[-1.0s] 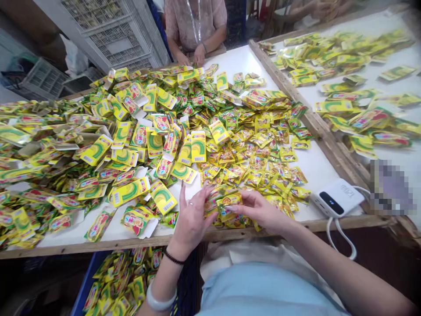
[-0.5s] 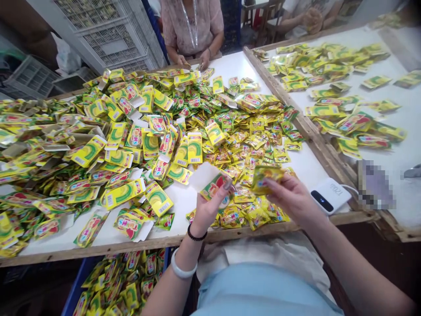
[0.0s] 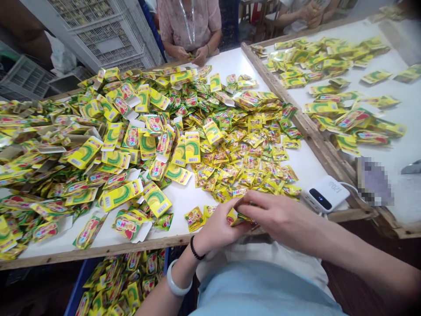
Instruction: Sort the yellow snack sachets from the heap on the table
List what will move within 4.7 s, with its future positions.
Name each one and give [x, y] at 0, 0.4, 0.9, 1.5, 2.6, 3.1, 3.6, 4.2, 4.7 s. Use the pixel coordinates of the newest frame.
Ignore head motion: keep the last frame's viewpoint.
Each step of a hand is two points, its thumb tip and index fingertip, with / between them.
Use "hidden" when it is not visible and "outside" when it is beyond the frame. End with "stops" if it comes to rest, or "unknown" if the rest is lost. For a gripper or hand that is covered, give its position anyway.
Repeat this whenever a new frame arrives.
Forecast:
bunch of yellow snack sachets: hidden hidden hidden [236, 172] [245, 181] [213, 191] [244, 178] [258, 160] [244, 196]
yellow-green snack carton: [193, 147] [193, 147] [193, 147] [193, 147] [193, 147] [193, 147] [193, 144] [213, 175] [234, 201]
left hand: [252, 225]/[251, 206] [254, 238]/[254, 205] [211, 185]/[210, 166] [220, 182]/[221, 172] [160, 182]/[165, 176] [210, 196]/[214, 185] [206, 152]/[189, 140] [225, 181]/[224, 175] [245, 211]/[249, 193]
right hand: [255, 214]/[241, 217] [260, 227]/[249, 229] [310, 164]/[313, 142] [257, 182]/[251, 181] [253, 182]/[251, 180] [220, 195]/[220, 196] [243, 183]/[242, 183] [260, 169]/[258, 158] [251, 200]/[237, 198]

